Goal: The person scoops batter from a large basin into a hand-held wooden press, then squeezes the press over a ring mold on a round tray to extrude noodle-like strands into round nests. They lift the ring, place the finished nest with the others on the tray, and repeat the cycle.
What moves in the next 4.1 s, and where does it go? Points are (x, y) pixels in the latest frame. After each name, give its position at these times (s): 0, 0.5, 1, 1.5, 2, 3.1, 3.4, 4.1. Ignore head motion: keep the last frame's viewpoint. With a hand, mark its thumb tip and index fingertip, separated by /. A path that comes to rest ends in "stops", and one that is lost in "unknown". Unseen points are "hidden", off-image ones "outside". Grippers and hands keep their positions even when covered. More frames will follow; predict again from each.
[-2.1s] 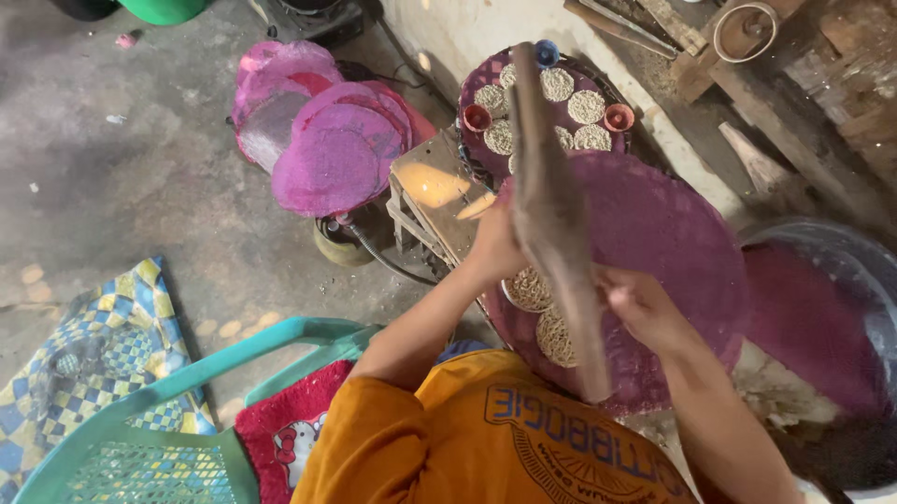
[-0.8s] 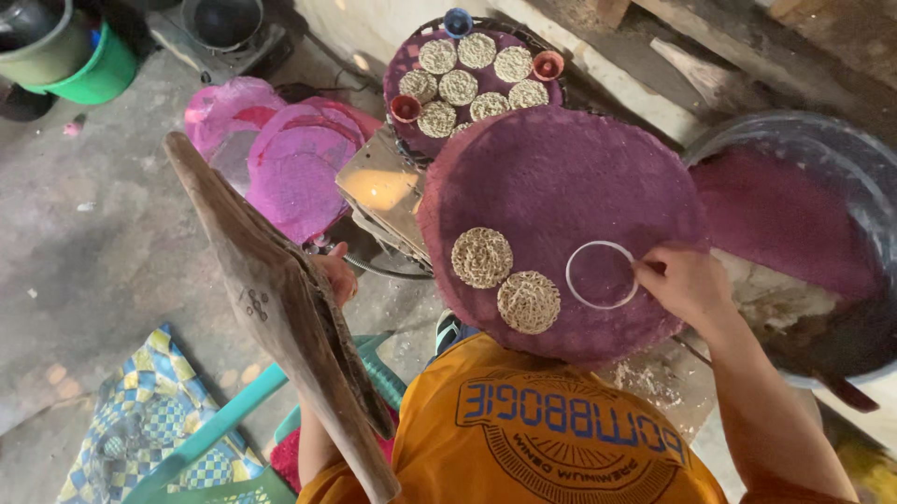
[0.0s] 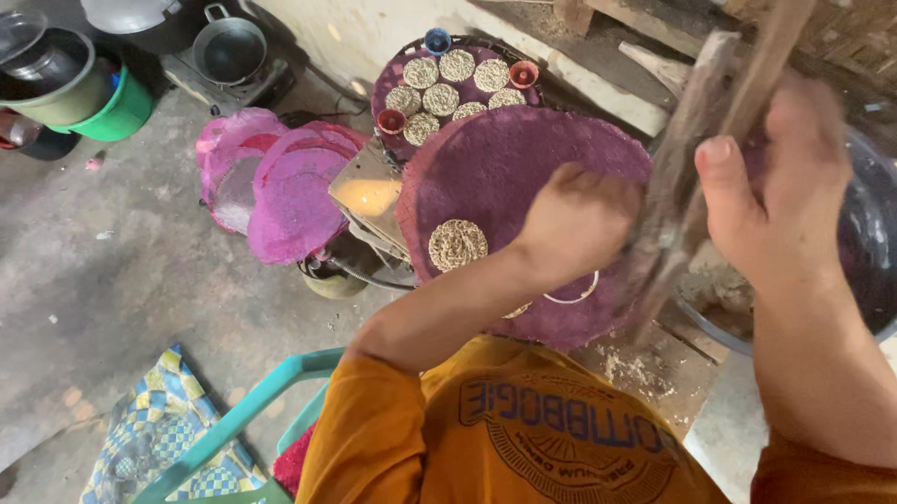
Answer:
wooden press half with dough barrel: (666, 196) (680, 235) (604, 206) (568, 258) (560, 291) (740, 289) (746, 258) (758, 248)
wooden press half with white plunger: (722, 161) outside (843, 231) (719, 275) (692, 303) (664, 330) (692, 332) (690, 304)
wooden spatula: (836, 360) (836, 360) (779, 332) (874, 334) (805, 314) outside outside outside
left hand: (617, 215)/(619, 202) (649, 261)/(643, 231) (665, 206)/(686, 171) (620, 264)/(627, 226) (606, 288)/(609, 247) (723, 296)/(739, 263) (739, 266)/(725, 242) (738, 259)/(742, 229)
right hand: (699, 155)/(721, 121) (886, 300)/(896, 293) (726, 308)/(745, 299) (832, 336)/(828, 335) (765, 321)/(748, 310) outside outside/(872, 276) outside

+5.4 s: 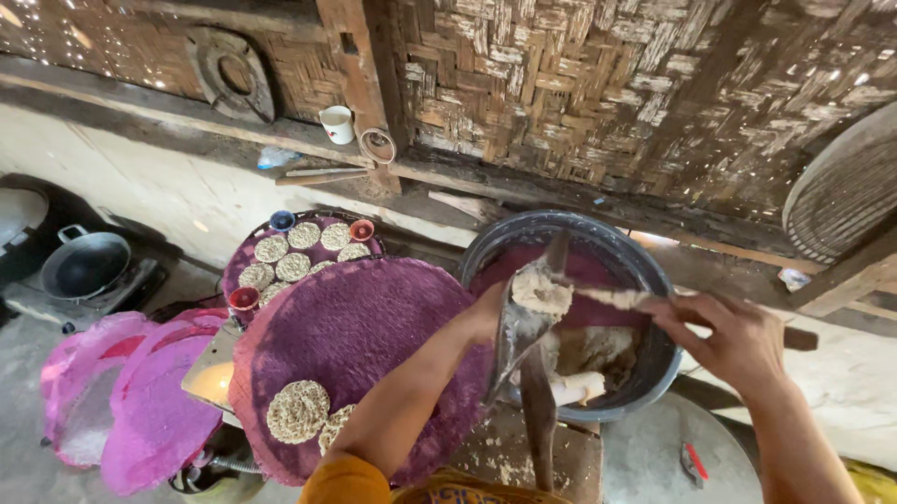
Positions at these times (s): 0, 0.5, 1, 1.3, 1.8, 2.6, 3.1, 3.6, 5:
wooden press half with dough barrel: (530, 301) (557, 314) (547, 314) (560, 297) (531, 285) (456, 266) (417, 339) (439, 353) (457, 383)
wooden press half with white plunger: (540, 392) (528, 389) (527, 387) (549, 375) (544, 369) (508, 366) (549, 359) (470, 349) (506, 346)
wooden spatula: (673, 311) (705, 315) (664, 341) (628, 304) (610, 347) (666, 374) hidden hidden hidden
left hand: (545, 312)/(548, 286) (547, 328)/(544, 307) (534, 329)/(529, 311) (543, 313)/(537, 290) (533, 287)/(527, 270) (477, 270)/(486, 255) (423, 380)/(441, 293) (429, 377)/(427, 352) (375, 264)/(399, 245)
right hand: (663, 318)/(679, 305) (685, 321)/(694, 301) (618, 351)/(594, 325) (635, 324)/(637, 306) (599, 346)/(612, 338) (637, 362)/(648, 352) (605, 372)/(520, 345) (481, 428)/(489, 333) (559, 381)/(525, 406)

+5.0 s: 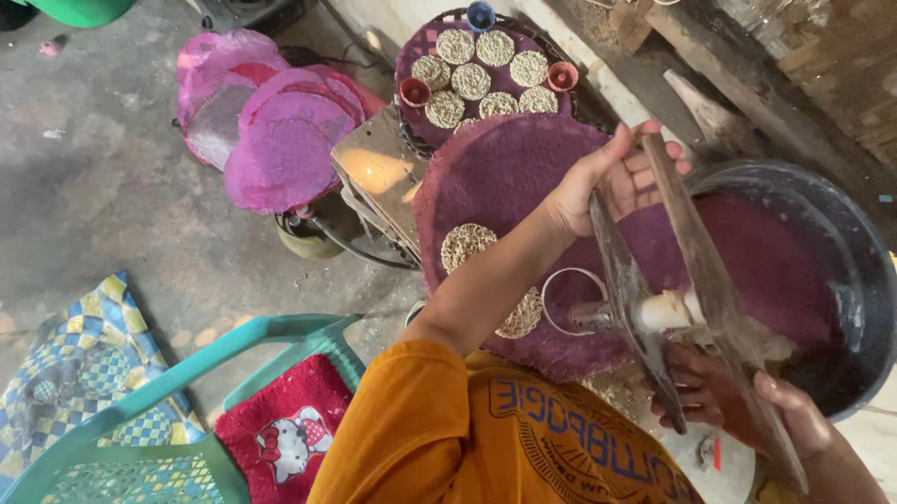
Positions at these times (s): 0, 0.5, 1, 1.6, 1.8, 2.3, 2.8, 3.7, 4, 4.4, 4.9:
wooden press half with dough barrel: (628, 308) (598, 307) (627, 290) (601, 297) (607, 309) (555, 237) (391, 273) (422, 295) (428, 300) (525, 217) (576, 230)
wooden press half with white plunger: (718, 308) (658, 302) (681, 293) (646, 301) (657, 314) (600, 249) (324, 273) (361, 277) (366, 274) (589, 213) (626, 214)
white ring mold: (575, 301) (575, 301) (575, 301) (575, 301) (575, 301) (575, 301) (564, 302) (537, 244) stops
left hand: (622, 137)/(662, 127) (547, 135)/(579, 147) (580, 118)/(604, 131) (548, 124)/(573, 144) (562, 139)/(592, 158) (589, 263)/(581, 225) (434, 269)/(424, 239) (433, 265)/(421, 233) (438, 266)/(425, 225) (545, 258)/(538, 180) (473, 65)/(543, 40)
right hand: (758, 376)/(663, 357) (699, 379)/(643, 361) (716, 366)/(679, 372) (668, 373)/(655, 324) (682, 388)/(661, 353) (650, 321)/(621, 292) (595, 297)/(605, 301) (565, 235)/(576, 239) (563, 243)/(576, 244) (620, 267)/(585, 276) (655, 232)/(609, 267)

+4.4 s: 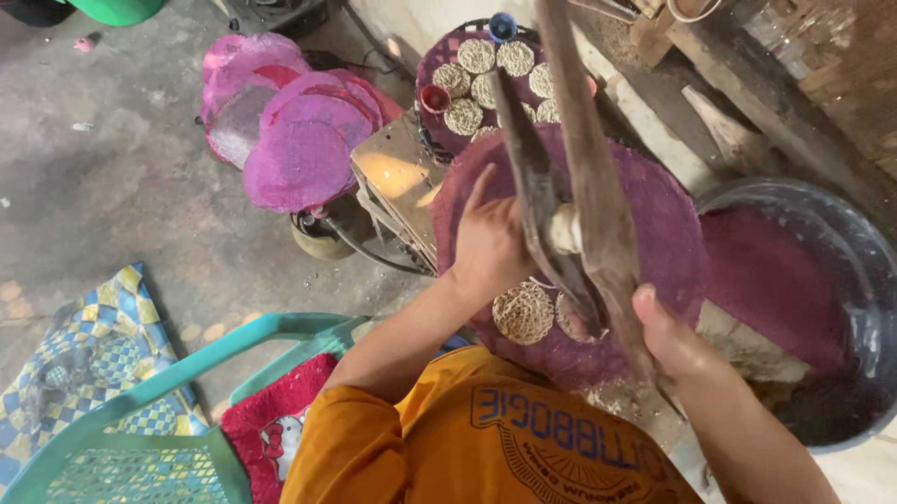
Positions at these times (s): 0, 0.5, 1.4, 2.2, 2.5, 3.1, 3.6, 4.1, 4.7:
wooden press half with dough barrel: (544, 224) (593, 240) (588, 229) (580, 245) (591, 251) (770, 238) (770, 363) (694, 298) (612, 320)
wooden press half with white plunger: (605, 224) (643, 226) (625, 223) (605, 235) (620, 246) (827, 208) (888, 494) outside (709, 371)
wooden spatula: hidden hidden hidden hidden hidden hidden hidden (881, 475) (834, 415)
left hand: (562, 265)/(558, 188) (498, 74)/(568, 52) (503, 69)/(555, 69) (501, 86)/(539, 102) (511, 87)/(557, 96) (712, 264)/(725, 234) (673, 354)/(682, 343) (738, 311)/(793, 277) (646, 353)/(667, 292)
right hand: (635, 278)/(598, 287) (671, 245)/(623, 278) (666, 248)/(658, 292) (647, 268)/(640, 297) (652, 303)/(658, 333) (809, 278)/(783, 265) outside (884, 429)/outside (829, 414)/(814, 407)

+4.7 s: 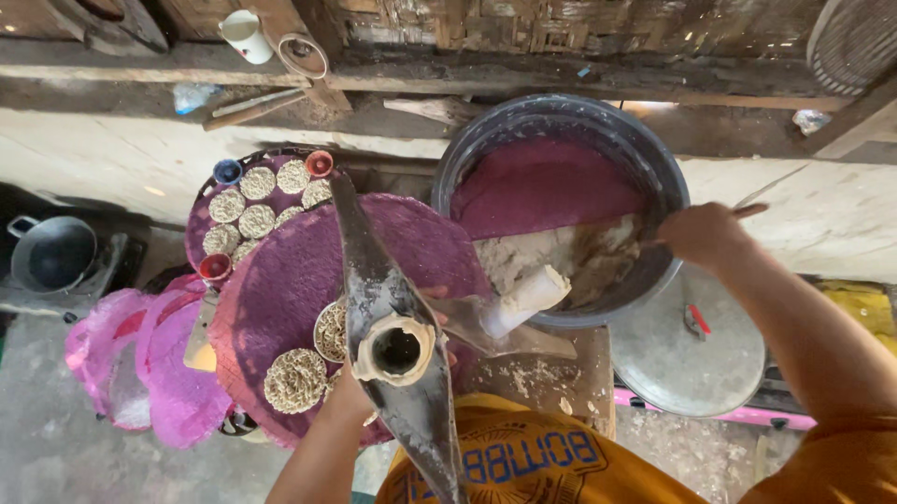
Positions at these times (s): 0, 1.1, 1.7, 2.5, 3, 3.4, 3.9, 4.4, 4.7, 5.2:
wooden press half with dough barrel: (395, 350) (412, 373) (461, 287) (530, 241) (535, 241) (487, 218) (488, 209) (527, 232) (501, 222) (526, 221)
wooden press half with white plunger: (498, 319) (497, 336) (516, 294) (536, 316) (527, 312) (517, 299) (528, 293) (525, 301) (513, 300) (541, 289)
wooden spatula: (673, 232) (647, 242) (669, 219) (667, 261) (689, 219) (660, 197) (633, 217) (648, 209) (643, 241) (564, 242)
left hand: (436, 353)/(426, 287) (450, 393)/(431, 321) (484, 311)/(468, 270) (519, 257)/(509, 233) (530, 263)/(517, 237) (503, 232)/(497, 209) (501, 214)/(495, 182) (523, 247)/(519, 224) (497, 237)/(492, 226) (510, 247)/(509, 213)
right hand: (659, 240)/(653, 241) (643, 265)/(633, 260) (707, 238)/(685, 226) (634, 277)/(591, 249) (637, 242)/(622, 232) (662, 208)/(691, 189) (637, 230)/(653, 197) (579, 248)/(593, 225) (634, 254)/(606, 228) (584, 262)/(580, 250)

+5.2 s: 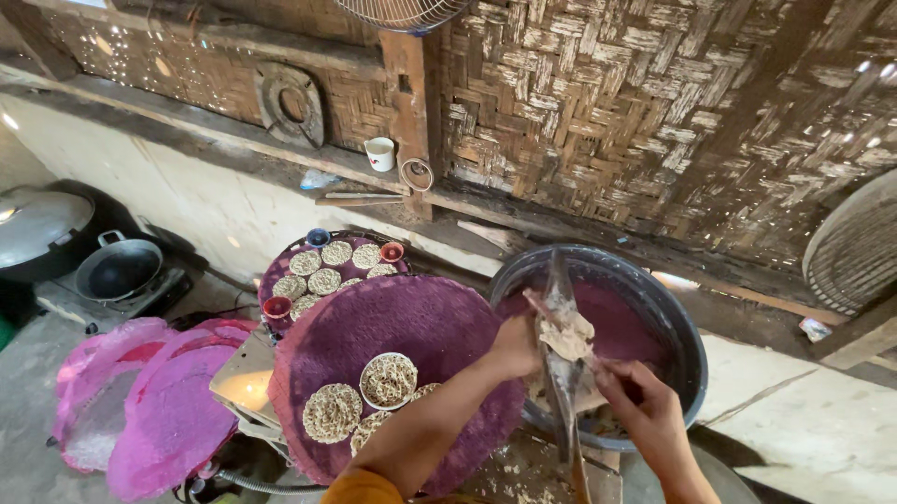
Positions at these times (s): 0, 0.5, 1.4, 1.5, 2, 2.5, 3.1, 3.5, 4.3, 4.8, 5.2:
wooden press half with dough barrel: (563, 340) (549, 322) (547, 325) (527, 308) (451, 258) (467, 301) (441, 358) (428, 334) (409, 353) (428, 367) (421, 362)
wooden press half with white plunger: (566, 406) (561, 395) (566, 401) (552, 393) (527, 364) (550, 408) (473, 329) (474, 315) (442, 319) (457, 336) (449, 335)
wooden spatula: (596, 364) (626, 377) (633, 363) (621, 384) (643, 362) hidden hidden hidden hidden hidden hidden
left hand: (546, 359)/(549, 330) (551, 322)/(541, 308) (555, 326)/(556, 314) (541, 314)/(543, 305) (473, 299)/(481, 278) (478, 354)/(492, 264) (441, 377)/(431, 352) (430, 354)/(424, 322) (292, 259)/(332, 248) (314, 272)/(338, 264) (311, 265)/(332, 263)
right hand: (612, 385)/(609, 376) (621, 382)/(634, 375) (632, 380)/(640, 370) (635, 396)/(636, 383) (662, 384)/(659, 369) (624, 416)/(543, 395) (481, 408)/(491, 335) (522, 407)/(478, 359) (507, 353)/(490, 362) (521, 373)/(509, 372) (513, 378)/(513, 386)

